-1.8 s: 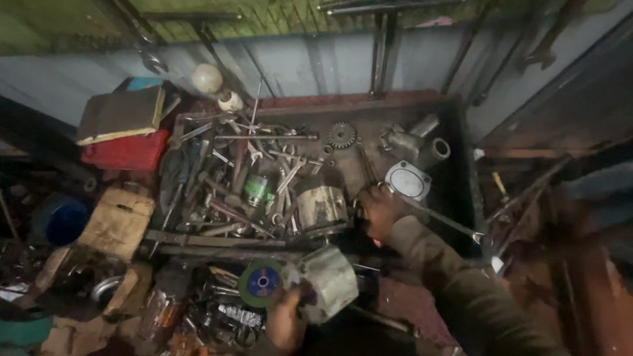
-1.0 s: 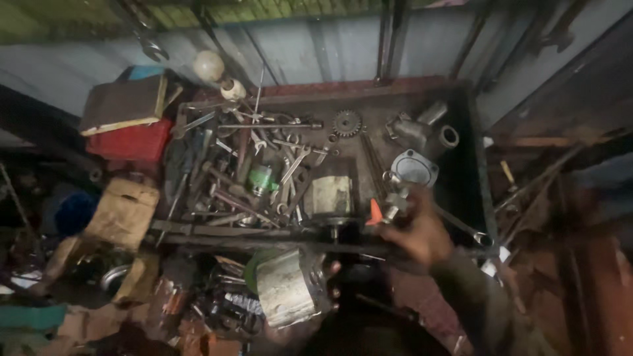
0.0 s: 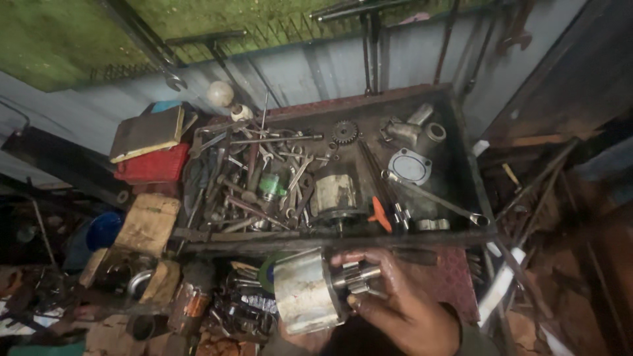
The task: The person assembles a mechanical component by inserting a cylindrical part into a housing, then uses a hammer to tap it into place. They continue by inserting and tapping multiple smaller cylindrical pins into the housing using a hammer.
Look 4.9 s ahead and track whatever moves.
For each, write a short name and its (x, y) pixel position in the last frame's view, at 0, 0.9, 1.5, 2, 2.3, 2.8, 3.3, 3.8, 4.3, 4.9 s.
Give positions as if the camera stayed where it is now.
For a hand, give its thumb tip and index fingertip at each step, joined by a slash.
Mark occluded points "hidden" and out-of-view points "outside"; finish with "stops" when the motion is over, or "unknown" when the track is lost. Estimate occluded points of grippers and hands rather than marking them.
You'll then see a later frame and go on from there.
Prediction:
silver pump housing with four bolt holes: (309, 291) (308, 285) (323, 245) (326, 234) (326, 231) (329, 234) (330, 271) (319, 281) (298, 282) (284, 273)
steel pump gear with shaft: (356, 277) (363, 263) (370, 252) (365, 243) (367, 244) (370, 247) (347, 261) (338, 273) (314, 282) (282, 269)
left hand: (296, 279)/(321, 270) (294, 294)/(312, 271) (310, 260)/(296, 232) (337, 256)/(308, 223) (339, 257)/(306, 222) (336, 262)/(305, 227) (296, 243)/(319, 228) (289, 252)/(309, 235) (265, 246)/(296, 235) (257, 234)/(296, 234)
right hand: (356, 304)/(346, 258) (378, 274)/(371, 242) (366, 269)/(371, 234) (361, 256)/(367, 228) (361, 257)/(366, 226) (361, 258)/(365, 229) (352, 273)/(338, 246) (351, 287)/(331, 254) (315, 299)/(304, 261) (301, 291)/(281, 253)

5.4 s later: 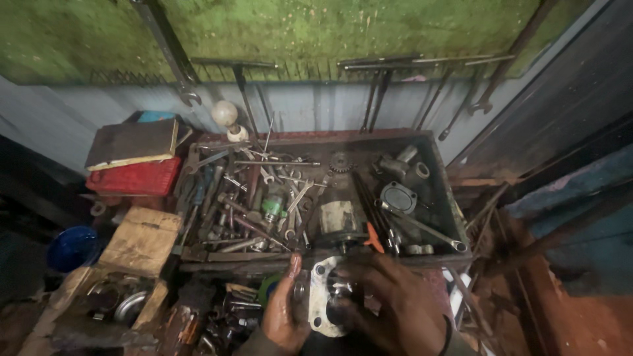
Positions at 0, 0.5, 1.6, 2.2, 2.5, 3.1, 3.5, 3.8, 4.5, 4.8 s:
silver pump housing with four bolt holes: (322, 295) (329, 293) (330, 299) (329, 298) (328, 297) (326, 296) (335, 297) (314, 290) (310, 276) (314, 281)
steel pump gear with shaft: (341, 291) (347, 285) (348, 294) (344, 291) (341, 290) (338, 287) (339, 284) (315, 274) (309, 261) (317, 265)
steel pump gear with shaft: (393, 242) (393, 242) (393, 242) (393, 242) (393, 242) (393, 242) (393, 242) (393, 238) (393, 226) (340, 296)
left hand: (293, 260)/(328, 257) (324, 298)/(321, 260) (297, 268)/(321, 257) (300, 261)/(330, 263) (296, 266)/(327, 260) (292, 263)/(334, 263) (294, 260)/(335, 260) (277, 255)/(318, 249) (268, 251)/(306, 241) (272, 250)/(314, 240)
right hand: (342, 305)/(343, 270) (350, 311)/(343, 262) (346, 309)/(344, 272) (344, 309)/(337, 270) (346, 305)/(337, 266) (344, 295)/(345, 270) (341, 288)/(342, 252) (377, 242)/(379, 231) (390, 243)/(395, 226) (341, 313)/(345, 275)

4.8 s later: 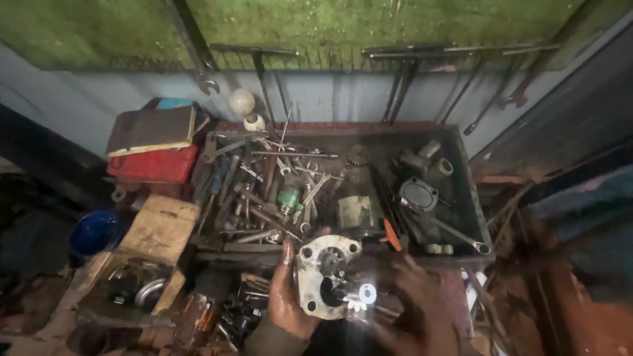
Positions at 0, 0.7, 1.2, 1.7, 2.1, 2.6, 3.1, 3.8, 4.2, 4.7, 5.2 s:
silver pump housing with four bolt holes: (327, 277) (332, 279) (328, 274) (327, 246) (323, 242) stops
steel pump gear with shaft: (331, 261) (337, 265) (333, 261) (332, 236) (327, 234) stops
steel pump gear with shaft: (356, 297) (342, 306) (340, 298) (332, 261) (321, 247) (316, 239) (322, 241) stops
left hand: (285, 244)/(329, 235) (281, 246)/(325, 232) (282, 240)/(323, 227) (294, 224)/(323, 225) (295, 219)/(313, 218) (296, 216)/(319, 220) (295, 215)/(302, 210) (294, 222)/(301, 217) (295, 218)/(304, 222) (293, 222)/(301, 217) (296, 219)/(301, 218)
right hand: (356, 314)/(362, 276) (347, 319)/(354, 285) (347, 314)/(351, 277) (333, 275)/(334, 245) (323, 261)/(322, 242) (320, 249)/(327, 234) (323, 252)/(324, 231) (319, 260)/(323, 234) (323, 261)/(319, 235) (322, 259)/(319, 234) (319, 255)/(326, 235)

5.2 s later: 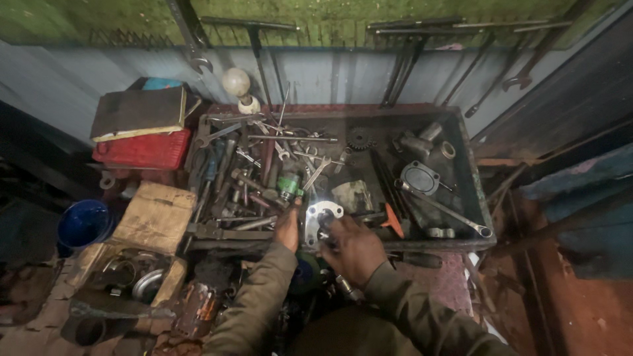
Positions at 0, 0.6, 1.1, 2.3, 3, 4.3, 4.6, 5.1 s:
silver pump housing with four bolt holes: (322, 225) (322, 225) (322, 226) (324, 230) (326, 231) (414, 242) (434, 237) (437, 231)
left hand: (295, 207)/(300, 205) (293, 208)/(301, 201) (294, 207)/(301, 204) (294, 210)/(301, 204) (298, 206)/(310, 206) (389, 225)/(395, 219) (413, 234)/(411, 223) (411, 233)/(407, 219)
right hand: (323, 246)/(330, 225) (327, 243)/(321, 220) (323, 243)/(324, 224) (324, 240)/(323, 224) (327, 236)/(343, 212) (435, 222)/(415, 224) (447, 221)/(428, 221) (446, 220)/(427, 213)

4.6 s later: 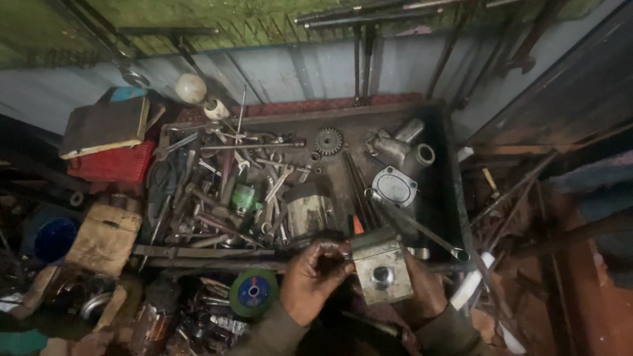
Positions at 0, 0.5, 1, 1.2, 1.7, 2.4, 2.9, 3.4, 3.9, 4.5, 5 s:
silver pump housing with four bolt holes: (382, 268) (380, 264) (381, 259) (379, 249) (375, 245) (391, 235) (386, 228) (385, 221) (392, 220) (398, 217) (378, 216)
grimy pump body with dark end plate: (310, 214) (310, 214) (310, 214) (310, 214) (312, 210) (307, 215) (309, 213) (308, 214) (310, 214) (327, 219) (321, 214)
left hand: (347, 269)/(345, 256) (348, 267)/(344, 251) (360, 262)/(347, 234) (324, 223)/(296, 200) (330, 214)/(282, 195) (318, 216)/(274, 198) (317, 212)/(280, 194) (316, 211)/(283, 193) (315, 210)/(299, 191) (330, 247)/(306, 191) (324, 244)/(299, 188)
right hand: (395, 251)/(380, 246) (389, 253)/(374, 241) (415, 240)/(381, 238) (419, 234)/(383, 229) (411, 226)/(377, 224) (402, 227)/(409, 220) (401, 218)/(396, 224) (402, 215)/(393, 203) (409, 220)/(401, 207) (416, 217)/(408, 196) (382, 215)/(388, 197)

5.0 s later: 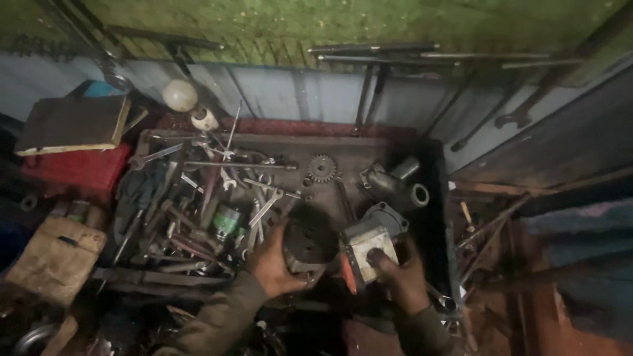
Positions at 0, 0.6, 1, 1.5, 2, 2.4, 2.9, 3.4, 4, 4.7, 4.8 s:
silver pump housing with four bolt holes: (370, 253) (323, 220) (316, 221) (312, 220) (313, 220) (317, 226) (328, 231) (324, 232) (322, 231) (326, 243) (325, 244)
grimy pump body with dark end plate: (310, 245) (304, 252) (302, 253) (304, 253) (303, 253) (305, 263) (311, 266) (308, 268) (302, 268) hidden hidden
left hand: (312, 279)/(289, 217) (311, 274)/(288, 214) (309, 275)/(286, 214) (309, 276)/(286, 215) (310, 277)/(282, 210) (321, 257)/(293, 217) (329, 264)/(306, 215) (324, 259)/(298, 215) (313, 252)/(298, 209) (315, 250)/(306, 215) (316, 245)/(308, 213)
right hand: (374, 253)/(380, 234) (336, 233)/(339, 209) (331, 237)/(324, 203) (326, 232)/(315, 199) (322, 237)/(312, 202) (324, 247)/(324, 206) (347, 219)/(339, 211) (344, 215)/(336, 216) (347, 222)/(339, 210) (337, 244)/(339, 227) (337, 243)/(339, 228)

